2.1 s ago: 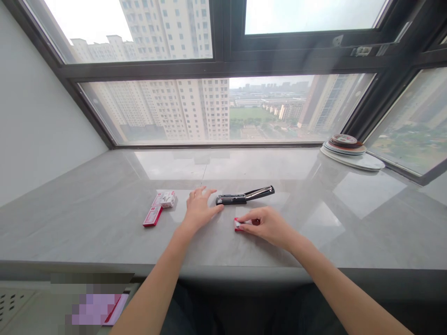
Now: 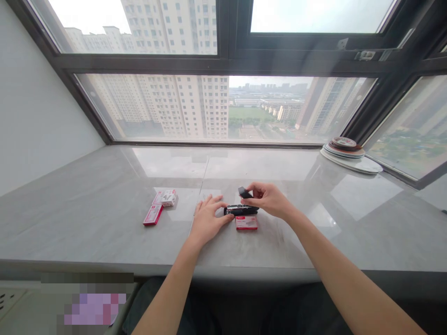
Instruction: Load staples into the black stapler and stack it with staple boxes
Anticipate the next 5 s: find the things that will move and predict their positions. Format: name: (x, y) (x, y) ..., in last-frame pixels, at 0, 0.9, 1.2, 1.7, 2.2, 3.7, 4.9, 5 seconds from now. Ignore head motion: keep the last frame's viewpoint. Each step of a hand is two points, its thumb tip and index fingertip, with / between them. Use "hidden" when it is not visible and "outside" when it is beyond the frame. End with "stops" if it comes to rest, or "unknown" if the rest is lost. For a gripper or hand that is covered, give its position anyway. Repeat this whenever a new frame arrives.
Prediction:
black stapler: (243, 207) (260, 203) (260, 206) (253, 209) stops
red staple box with sliding tray: (247, 223) (248, 226) (228, 218) (245, 217) (253, 226) stops
red staple box: (152, 215) (152, 215) (152, 215) (152, 215) (159, 211) (252, 222) stops
red staple box: (158, 198) (158, 198) (158, 198) (158, 198) (158, 198) (158, 198) (246, 211) (246, 211)
left hand: (232, 216)/(231, 210) (235, 232)/(264, 228) (229, 234)/(233, 209) (249, 232)/(249, 201) (173, 207)/(162, 201) (233, 201)/(232, 193) (252, 225)/(251, 204) (252, 227)/(251, 205)
right hand: (243, 201)/(247, 198) (259, 194)/(257, 194) (259, 198)/(257, 203) (252, 202)/(249, 208) (265, 197)/(261, 196) (260, 204)/(254, 200) stops

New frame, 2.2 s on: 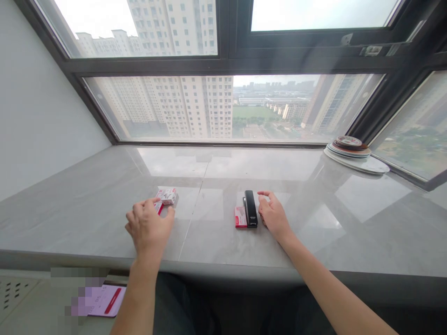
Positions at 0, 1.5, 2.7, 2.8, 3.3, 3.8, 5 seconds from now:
red staple box: (158, 208) (242, 220) (242, 220) (242, 220) (242, 220) (240, 221) hidden
red staple box: (160, 195) (160, 195) (241, 210) (242, 210) (241, 210) (240, 212) hidden
small white patterned box: (170, 195) (170, 195) (170, 195) (170, 195) (173, 197) (221, 194) (296, 194)
left hand: (171, 205)/(160, 198) (228, 200)/(229, 192) (247, 223)/(247, 203) (246, 225)/(247, 204) (177, 182)/(172, 188) (221, 190)/(218, 194) (300, 202)/(299, 199)
right hand: (261, 196)/(258, 195) (257, 203)/(251, 199) (257, 203)/(252, 200) (257, 203)/(252, 200) (261, 212)/(264, 200) (244, 230)/(246, 218) unknown

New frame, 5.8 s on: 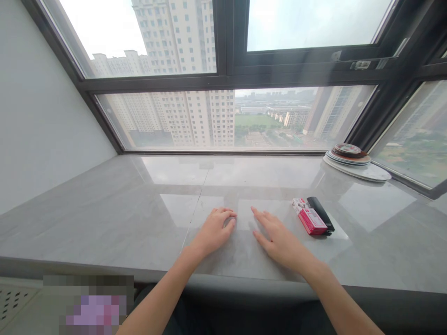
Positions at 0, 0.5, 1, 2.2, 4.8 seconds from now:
left hand: (237, 220)/(240, 217) (235, 230)/(234, 212) (236, 230)/(234, 211) (239, 233)/(236, 212) unknown
right hand: (258, 231)/(252, 210) (247, 232)/(246, 213) unknown

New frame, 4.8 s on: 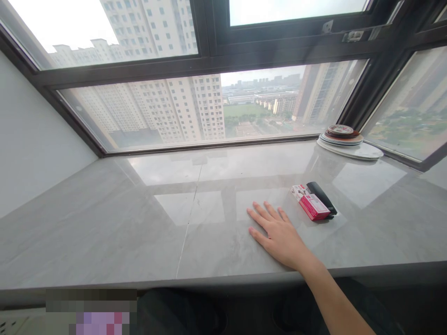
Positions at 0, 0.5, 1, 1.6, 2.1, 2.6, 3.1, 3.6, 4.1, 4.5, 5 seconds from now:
black stapler: (322, 198) (322, 198) (322, 198) (322, 198) (295, 202) (238, 215) (262, 217) (261, 215) (262, 216) (262, 217) (251, 217)
red staple box with sliding tray: (315, 213) (315, 213) (315, 213) (315, 213) (287, 217) (230, 233) (228, 225) (228, 225) (228, 225) (227, 211) (242, 238)
red staple box: (315, 209) (315, 209) (315, 209) (315, 209) (287, 213) (230, 229) (214, 229) (200, 230) (187, 230) stops
red staple box: (316, 204) (316, 204) (316, 204) (316, 204) (287, 206) (229, 219) (214, 206) (199, 202) stops
small white patterned box: (301, 192) (301, 192) (301, 192) (301, 192) (279, 193) (226, 203) (224, 193) stops

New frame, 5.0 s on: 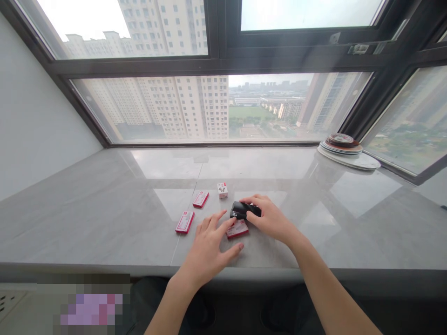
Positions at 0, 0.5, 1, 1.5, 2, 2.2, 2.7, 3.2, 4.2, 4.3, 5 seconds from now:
black stapler: (245, 211) (238, 211) (256, 207) (260, 216) (260, 216) (260, 216) (260, 216) (260, 216) (260, 216) (260, 216) (242, 213)
red staple box with sliding tray: (237, 230) (237, 230) (237, 230) (236, 233) (250, 232) (247, 233) (238, 235) (234, 235) (240, 233) stops
left hand: (240, 245)/(240, 221) (239, 242)/(240, 221) (235, 238)/(238, 219) (235, 241)/(236, 228) (235, 241)/(234, 230) (235, 242)/(234, 230) (235, 241)/(234, 229) (233, 240)/(234, 230) (234, 233)/(233, 228) (240, 241)/(237, 222) (240, 243)/(237, 221)
right hand: (249, 214)/(241, 205) (228, 212)/(230, 206) (287, 199)/(280, 194) (249, 228)/(252, 239) (264, 221)/(267, 228) (252, 215)/(249, 220) (231, 213)/(233, 215) (240, 238)/(239, 241) (267, 230)/(271, 235) (281, 227)/(284, 228) (247, 208)/(247, 201)

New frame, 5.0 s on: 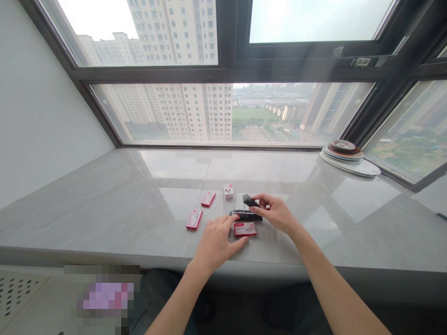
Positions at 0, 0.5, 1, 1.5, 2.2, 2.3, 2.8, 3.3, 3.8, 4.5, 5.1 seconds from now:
black stapler: (248, 211) (250, 213) (257, 209) (255, 209) (225, 211) (215, 211) (215, 211) (207, 212) (176, 203) (179, 202) (188, 197)
red staple box with sliding tray: (245, 229) (245, 229) (204, 221) (216, 211) hidden hidden hidden hidden hidden hidden hidden
red staple box: (194, 219) (194, 219) (195, 217) hidden hidden hidden hidden hidden hidden hidden (163, 213)
small white patterned box: (228, 191) (228, 191) (228, 191) (228, 191) (218, 200) (209, 200) (209, 202) (203, 201) hidden hidden hidden
left hand: (245, 238)/(242, 218) (243, 237)/(243, 222) (209, 224)/(200, 221) (220, 214)/(215, 192) (218, 213)/(219, 201) (210, 214)/(212, 202) (207, 215)/(214, 200) (201, 212)/(208, 199) (170, 203)/(176, 195) (177, 198)/(181, 195) (191, 202)/(196, 196)
right hand: (252, 207)/(251, 202) (250, 211)/(254, 210) (256, 205)/(262, 208) (255, 205)/(261, 208) (227, 209)/(224, 208) (217, 209)/(215, 209) (221, 209)/(219, 211) (209, 209)/(210, 211) (178, 201)/(179, 207) (183, 203)/(183, 204) (242, 211)/(241, 200)

